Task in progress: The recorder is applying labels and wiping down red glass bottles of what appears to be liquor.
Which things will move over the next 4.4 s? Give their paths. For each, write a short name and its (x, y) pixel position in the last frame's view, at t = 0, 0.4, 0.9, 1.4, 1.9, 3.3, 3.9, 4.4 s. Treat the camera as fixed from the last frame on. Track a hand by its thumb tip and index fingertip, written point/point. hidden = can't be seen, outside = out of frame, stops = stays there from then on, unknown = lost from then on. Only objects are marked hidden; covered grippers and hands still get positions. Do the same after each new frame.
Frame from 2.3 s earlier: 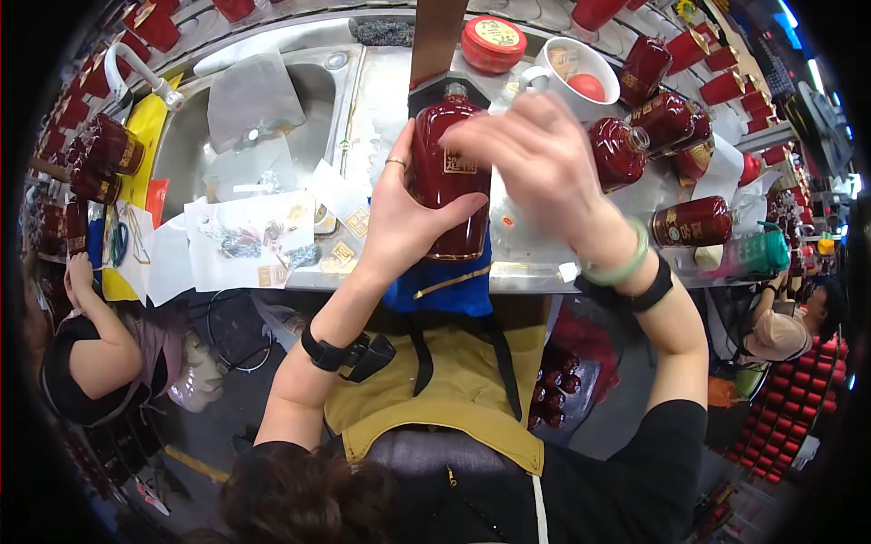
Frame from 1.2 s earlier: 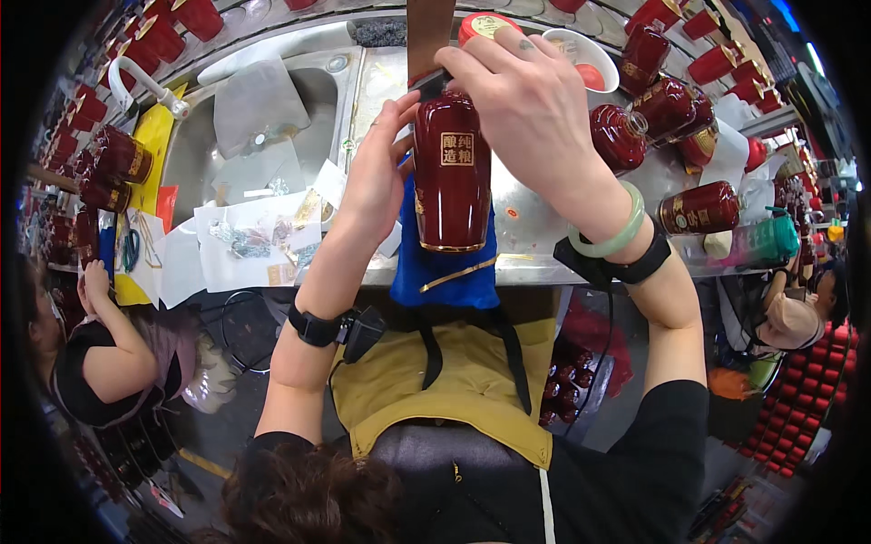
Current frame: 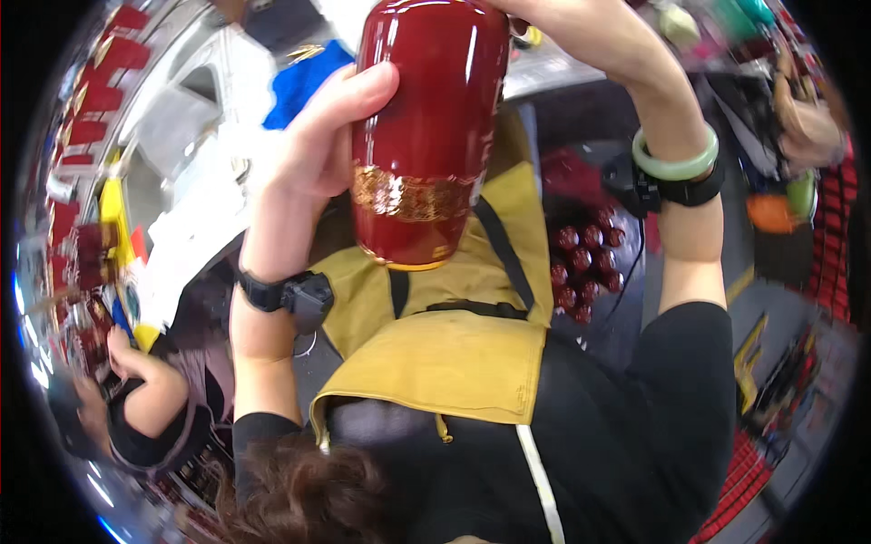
red glass liquor bottle with gold lettering: (426, 125) (659, 196) (649, 294) (594, 306) (592, 302) hidden hidden hidden
red glass liquor bottle with gold lettering: outside outside outside outside outside (301, 56) (301, 64) (304, 64)
left hand: (378, 72)/(431, 58) (621, 181)/(631, 119) (544, 166)/(578, 152) outside outside (264, 42)/(291, 42) (282, 69)/(261, 47) (269, 54)/(269, 41)
right hand: outside (721, 188)/(717, 182) (664, 308)/(663, 310) (598, 315)/(597, 322) (607, 296)/(606, 297) (360, 117)/(309, 47) (351, 127)/(337, 48) (353, 126)/(336, 49)

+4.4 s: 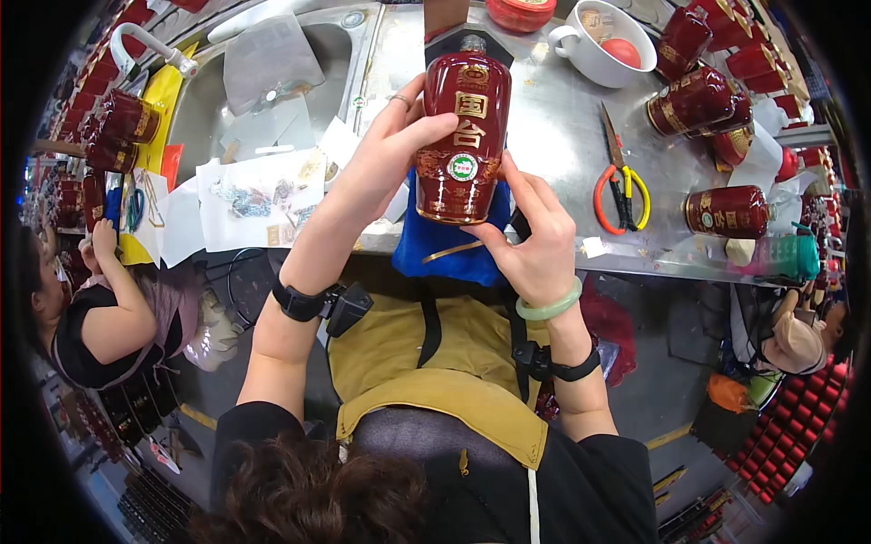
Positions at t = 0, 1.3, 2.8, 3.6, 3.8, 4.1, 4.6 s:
small black squeegee: (519, 222) (515, 222) (514, 226) (583, 200) (587, 200) (577, 207) (577, 207)
left hand: (451, 116)/(438, 78) (454, 104)/(440, 80) (453, 106)/(439, 80) (301, 111)/(315, 75) (225, 122)/(219, 95) (286, 183)/(289, 141) (339, 253)/(342, 223)
right hand: (474, 227)/(506, 152) (478, 233)/(505, 156) (479, 231)/(505, 154) (578, 197)/(590, 164) (606, 194)/(609, 161) (643, 203)/(658, 188) (634, 206)/(644, 191)

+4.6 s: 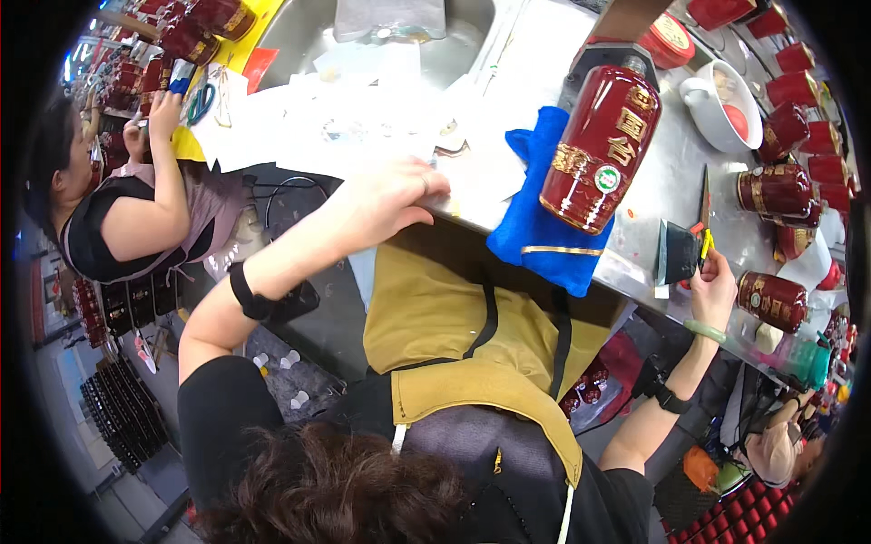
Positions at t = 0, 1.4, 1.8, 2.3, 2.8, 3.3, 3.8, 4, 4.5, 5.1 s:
small black squeegee: (678, 253) (678, 253) (678, 253) (678, 253) (678, 253) (678, 253) (678, 253) (678, 253) (668, 248) (690, 199)
scissors with red and yellow handles: (705, 228) (539, 219) (477, 254) (443, 248) (438, 244) (425, 241) (592, 296) (707, 269) (713, 274) (713, 274)
small gold character decal: hidden (476, 207) (400, 147) (387, 146) (375, 148) (353, 143) (353, 144) (352, 134) (566, 145) (613, 122)
left hand: (426, 214)/(441, 185) (457, 229)/(452, 166) (389, 162)/(374, 128) (379, 162)/(362, 139) (366, 167)/(348, 141) (352, 154)/(339, 130) (343, 148)/(342, 115) (355, 145)/(342, 101) (560, 157)/(555, 111) (615, 131)/(575, 59)
right hand: (696, 263)/(708, 252) (484, 232)/(520, 218) (441, 303)/(481, 280) (416, 285)/(451, 286) (413, 282)/(444, 289) (413, 274)/(434, 287) (594, 330)/(574, 306) (693, 266)/(703, 282) (660, 242)/(690, 229) (658, 160)/(657, 155)

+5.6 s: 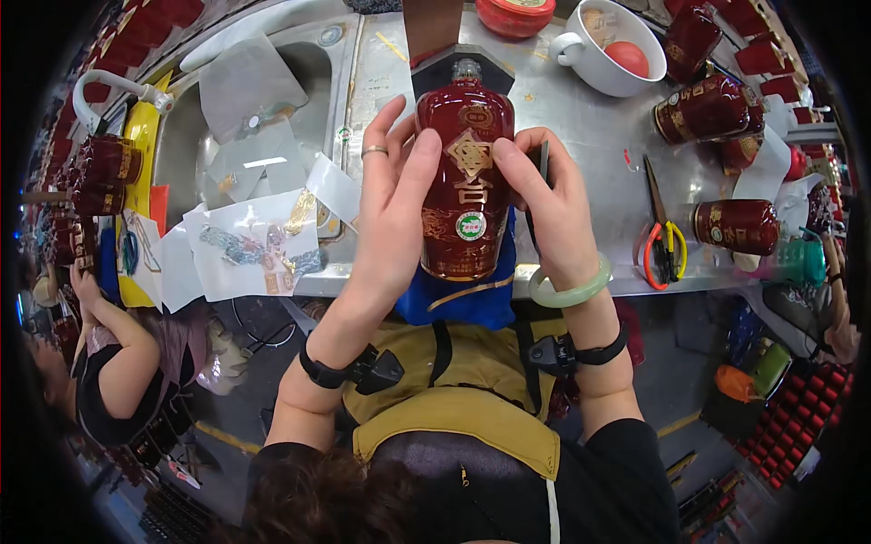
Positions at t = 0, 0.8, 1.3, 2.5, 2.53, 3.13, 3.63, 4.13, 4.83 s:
left hand: (440, 137)/(406, 98) (455, 150)/(421, 97) (452, 152)/(420, 98) unknown

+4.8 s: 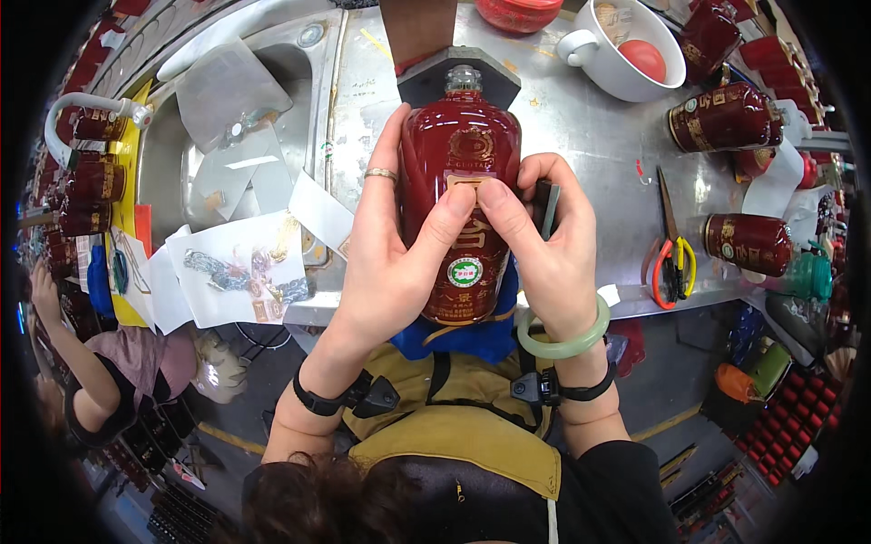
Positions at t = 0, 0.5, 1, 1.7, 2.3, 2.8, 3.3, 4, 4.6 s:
red glass liquor bottle with gold lettering: (461, 204) (458, 211) (454, 221) (461, 229) (460, 231) (462, 228) (462, 224) (473, 225) (403, 247)
small black squeegee: (544, 207) (540, 247) (489, 174) (497, 171) (487, 165) (500, 168) (504, 197) (558, 175) (535, 152)
left hand: (464, 190)/(406, 111) (473, 194)/(407, 112) (488, 195)/(414, 106) (475, 249)/(391, 152) (475, 249)/(407, 153) (470, 249)/(405, 150) (465, 248)/(403, 150) (479, 249)/(470, 168) (498, 247)/(422, 166)
right hand: (480, 191)/(510, 189) (513, 173)/(517, 181) (538, 169)/(494, 141) (539, 174)/(505, 152) (535, 164)/(493, 142) (545, 163)/(513, 143) (542, 193)/(518, 179) (504, 164)/(524, 145) (555, 152)/(516, 102)

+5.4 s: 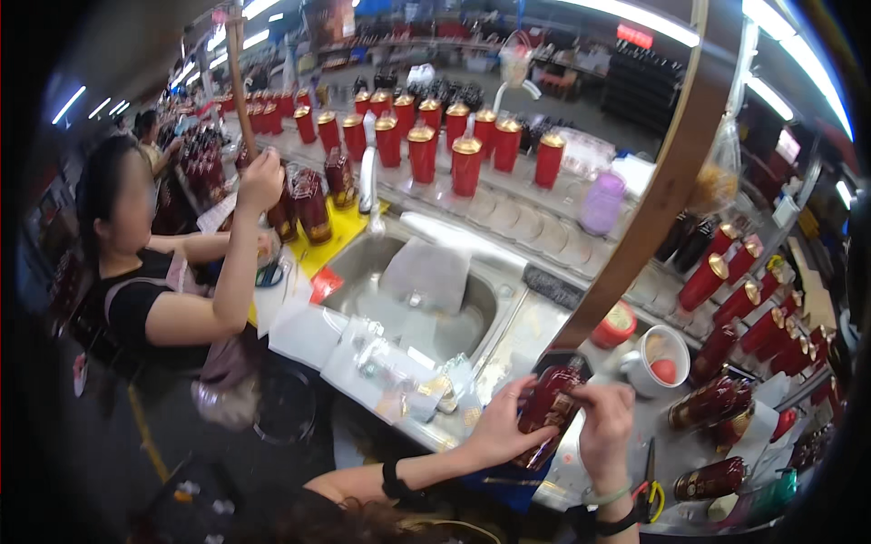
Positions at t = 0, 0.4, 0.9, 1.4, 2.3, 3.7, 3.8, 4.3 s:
small black squeegee: hidden hidden (638, 431) (630, 453) (584, 462) (584, 417) stops
blue wiping cloth: hidden outside outside (516, 68) (544, 353) (543, 386) stops
left hand: (554, 431)/(530, 376) (554, 431)/(533, 377) (522, 95)/(504, 44) outside (531, 327)/(542, 322) (559, 393)/(552, 353) (561, 395)/(553, 354) (557, 403)/(558, 350)
right hand: (583, 406)/(579, 392) (571, 425)/(566, 414) (635, 438)/(643, 429) (628, 457)/(640, 445) (597, 436)/(593, 421) (568, 405)/(582, 381) stops

